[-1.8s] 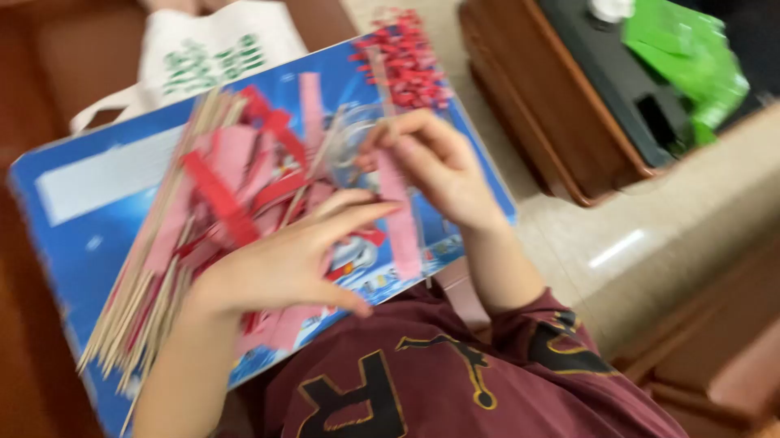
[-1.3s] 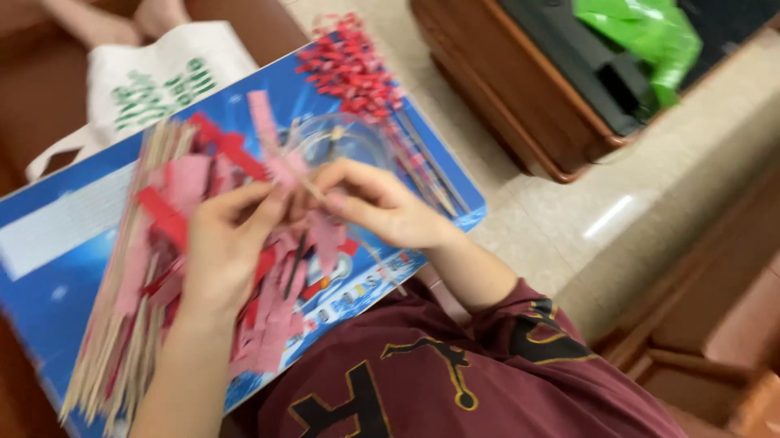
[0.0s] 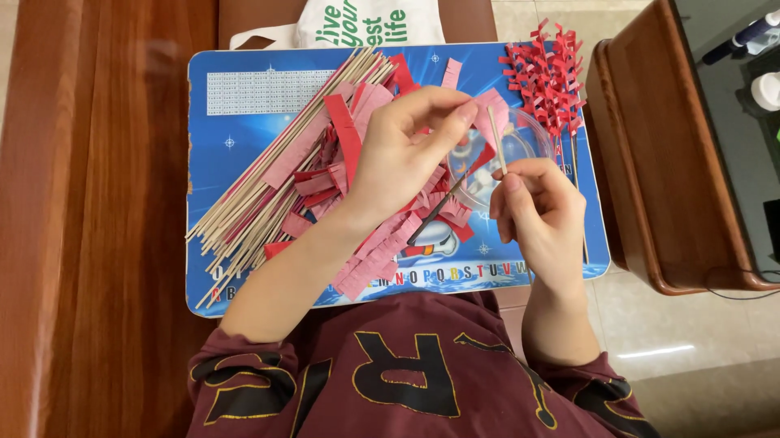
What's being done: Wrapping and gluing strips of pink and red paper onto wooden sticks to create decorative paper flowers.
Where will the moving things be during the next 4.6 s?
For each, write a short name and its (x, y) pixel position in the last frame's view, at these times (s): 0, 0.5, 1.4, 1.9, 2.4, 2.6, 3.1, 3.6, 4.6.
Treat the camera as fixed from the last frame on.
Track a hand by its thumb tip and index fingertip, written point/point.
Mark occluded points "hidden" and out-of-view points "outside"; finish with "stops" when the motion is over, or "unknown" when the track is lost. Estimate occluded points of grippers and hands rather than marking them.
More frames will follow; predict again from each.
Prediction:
wooden stick: (508, 189) (512, 191) (510, 210) (507, 200) (507, 212) (508, 211) (500, 217) (493, 232) (468, 204)
red and pink fringed paper strip: (490, 128) (504, 134) (509, 155) (509, 156) (503, 172) (504, 170) (505, 181) (499, 167) (482, 156)
left hand: (467, 114)/(473, 106) (467, 132)/(483, 110) (474, 147)/(487, 131) (469, 134)/(480, 121) (473, 145)/(481, 133) (475, 146)/(482, 136) (472, 148)/(481, 139) (466, 134)/(476, 126) (429, 100)/(433, 86)
right hand: (511, 179)/(502, 178) (513, 179)/(505, 179) (506, 193)/(500, 192) (500, 194)/(511, 190) (501, 202)/(503, 202) (503, 202)/(502, 201) (499, 202)/(497, 209) (488, 216)/(483, 208) (467, 217)/(475, 212)

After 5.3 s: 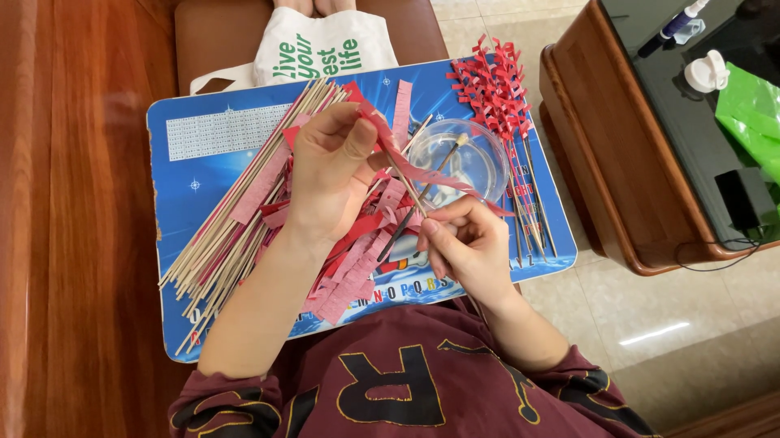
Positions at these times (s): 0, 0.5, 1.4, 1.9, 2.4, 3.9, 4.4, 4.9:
red and pink fringed paper strip: (420, 170) (427, 167) (431, 175) (411, 175) (398, 163) (403, 159) (405, 175) (417, 171)
left hand: (363, 128)/(374, 118) (372, 127)/(375, 97) (373, 138)/(393, 133) (363, 142)/(375, 134) (349, 136)/(361, 121) (386, 166)/(401, 161) (389, 172)/(396, 160) (392, 168)/(412, 158)
right hand: (433, 225)/(433, 220) (436, 221)/(437, 218) (442, 221)/(435, 222) (427, 237)/(419, 227) (427, 227)/(422, 224) (436, 227)/(422, 226) (437, 232)/(422, 239) (444, 226)/(429, 235)

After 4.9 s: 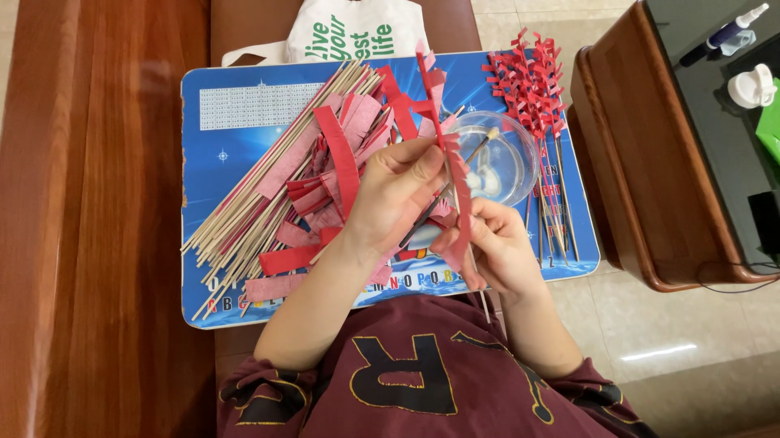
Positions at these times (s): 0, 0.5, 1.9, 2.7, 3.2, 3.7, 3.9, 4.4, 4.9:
wooden stick: (453, 189) (428, 162) (429, 161) (421, 160) (424, 155) (440, 163) (443, 164) (437, 158) (431, 150)
red and pink fringed paper strip: (453, 158) (410, 122) (428, 130) (415, 121) (405, 118) (416, 115) (425, 115) (414, 105) (402, 107)
left hand: (429, 152)/(450, 144) (399, 128)/(413, 117) (406, 145)/(426, 133) (408, 135)/(416, 122) (403, 132)/(417, 124) (424, 142)/(441, 140) (424, 148)/(440, 142) (426, 147)/(435, 140) (421, 143)/(429, 137)
right hand: (473, 217)/(456, 225) (465, 213)/(448, 194) (464, 220)/(460, 230) (433, 228)/(440, 206) (449, 209)/(450, 199) (458, 209)/(441, 199) (466, 208)/(440, 204) (457, 214)/(451, 203) (515, 158)/(501, 152)

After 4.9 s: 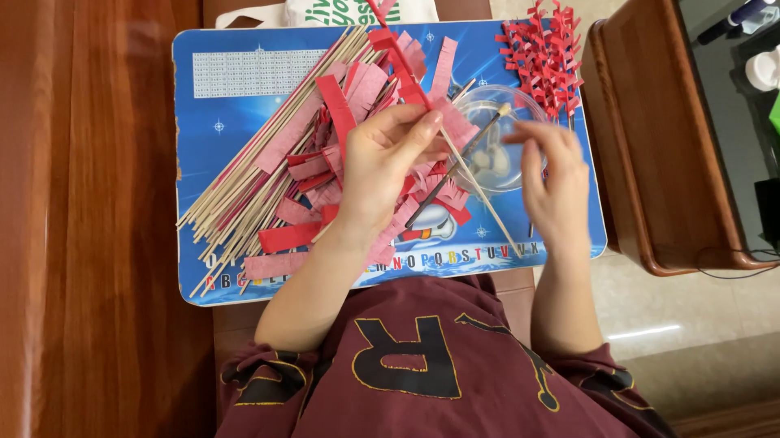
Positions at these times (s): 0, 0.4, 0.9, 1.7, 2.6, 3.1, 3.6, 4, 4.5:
wooden stick: (441, 129) (436, 129) (477, 148) (481, 149) (483, 143) (489, 145) stops
red and pink fringed paper strip: (412, 80) (406, 79) (455, 79) (446, 78) (440, 70) (464, 74) (468, 78) (462, 79) (455, 80)
left hand: (431, 121)/(440, 114) (428, 118)/(433, 115) (470, 129)/(476, 127) (464, 124)/(473, 122) (460, 114)/(472, 112) (470, 131)/(494, 131) (481, 148)/(500, 144) (485, 161)/(499, 151) (481, 153)/(493, 142)
right hand: (529, 140)/(514, 133) (531, 141)/(513, 146) (588, 146)/(572, 131) (543, 169)/(523, 162) (496, 173)/(498, 172) (501, 176)/(498, 171) (502, 181)/(499, 179) (510, 190)/(499, 186) (495, 182)/(491, 179)

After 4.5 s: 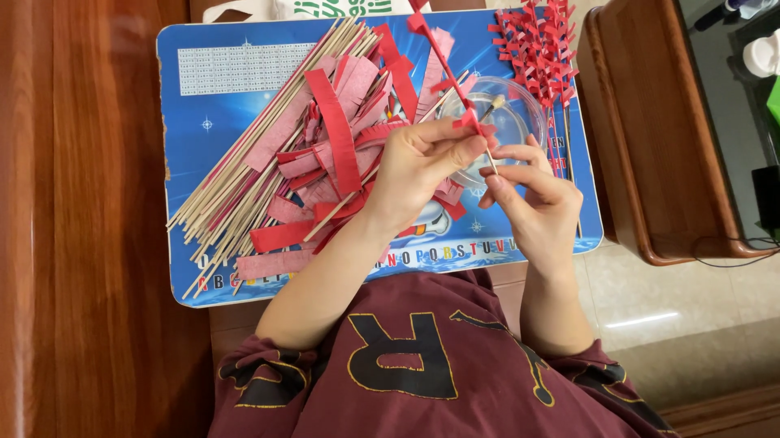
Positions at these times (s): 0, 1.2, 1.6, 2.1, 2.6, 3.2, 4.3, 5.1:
wooden stick: (484, 144) (490, 129) (479, 125) (472, 126) (469, 127) (477, 120) (568, 134) (670, 123)
red and pink fringed paper strip: (447, 71) (498, 60) (475, 60) (475, 58) (474, 57) (467, 49) (560, 60) (672, 44)
left hand: (475, 146)/(487, 135) (478, 147)/(501, 144) (473, 141)/(489, 134) (469, 150)/(485, 149) (465, 144)/(476, 138) (463, 162)/(480, 144) (354, 175)/(376, 154) (353, 171)/(354, 145)
right hand: (490, 175)/(485, 172) (487, 189)/(470, 188) (475, 186)/(471, 175) (477, 189)/(454, 190) (467, 189)/(465, 191) (491, 194)/(475, 203) (567, 151)/(575, 152) (605, 405)/(615, 387)

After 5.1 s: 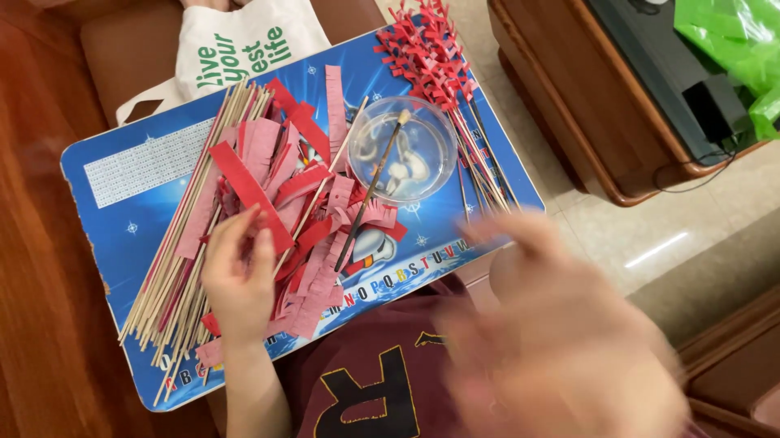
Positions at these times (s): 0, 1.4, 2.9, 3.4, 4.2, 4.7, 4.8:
red-tinted wooden stick: hidden hidden (516, 17) (448, 54) (458, 125) (390, 116) (395, 120)
pink fringed paper strip: (258, 148) (258, 148) (258, 148) (258, 148) (238, 159) (185, 146) (159, 130)
red paper strip with pink back: (250, 195) (250, 195) (250, 195) (250, 195) (275, 204) (234, 225) (236, 221)
left hand: (259, 234)/(255, 208) (174, 225)/(167, 219) (195, 130)/(192, 153) (206, 135)/(204, 137) (205, 123)/(207, 116) (130, 95)/(114, 96) (78, 87)/(72, 108)
right hand: (493, 414)/(475, 404) (299, 83)/(292, 80) outside/(551, 7) (435, 45)/(429, 58) (500, 140)/(477, 138) (429, 170)/(420, 166) (429, 170)/(420, 166)

